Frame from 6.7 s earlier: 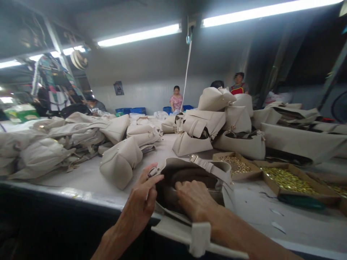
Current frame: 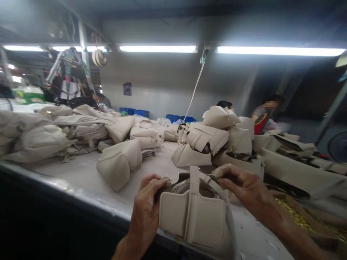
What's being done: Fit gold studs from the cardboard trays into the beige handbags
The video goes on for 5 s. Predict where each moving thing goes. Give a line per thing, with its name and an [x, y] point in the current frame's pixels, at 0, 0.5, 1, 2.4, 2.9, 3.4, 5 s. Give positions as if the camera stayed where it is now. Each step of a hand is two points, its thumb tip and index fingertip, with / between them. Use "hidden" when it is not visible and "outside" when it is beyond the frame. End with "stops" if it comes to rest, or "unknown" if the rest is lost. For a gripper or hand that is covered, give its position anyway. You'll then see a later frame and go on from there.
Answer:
beige handbag with flap and strap: [195, 213] [184, 213] [186, 217] [199, 212] [198, 214] [197, 216] [195, 214]
left hand: [166, 191]/[171, 182] [160, 191]/[160, 186] [160, 191]/[162, 189] [163, 199]/[169, 188] unknown
right hand: [218, 178]/[216, 180] [163, 190]/[165, 190] [159, 187]/[165, 188] unknown

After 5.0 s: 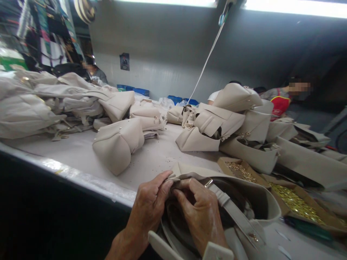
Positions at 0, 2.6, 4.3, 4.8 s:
beige handbag with flap and strap: [217, 217] [207, 197] [205, 213] [195, 195]
left hand: [169, 180]/[172, 173] [229, 222]/[222, 207] [208, 179]/[200, 178] unknown
right hand: [179, 190]/[176, 193] [213, 192]/[227, 173] [227, 203]/[229, 183] unknown

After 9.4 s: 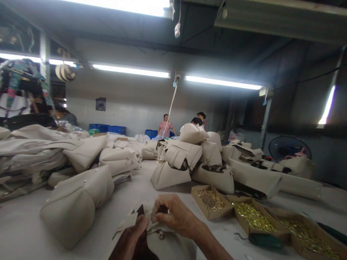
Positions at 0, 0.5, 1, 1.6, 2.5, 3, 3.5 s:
beige handbag with flap and strap: [152, 238] [149, 247] [150, 252] [145, 253] [157, 246] outside outside
left hand: [149, 218]/[152, 223] [149, 213]/[156, 215] [146, 219]/[149, 229] [147, 220]/[151, 225] [149, 222]/[156, 225] [152, 220]/[156, 223] [156, 213]/[159, 222]
right hand: [155, 221]/[154, 220] [153, 216]/[154, 219] [153, 225]/[155, 226] [152, 222]/[157, 226] [156, 226]/[157, 228] [157, 221]/[159, 221] [159, 217]/[170, 213]

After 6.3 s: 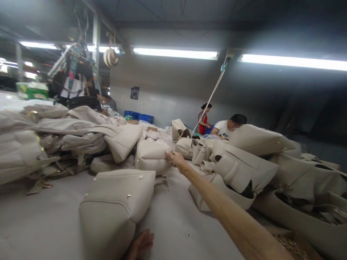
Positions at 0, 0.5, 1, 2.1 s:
right hand: [166, 151]/[166, 154] [161, 143]/[163, 152] [266, 91]/[293, 124] unknown

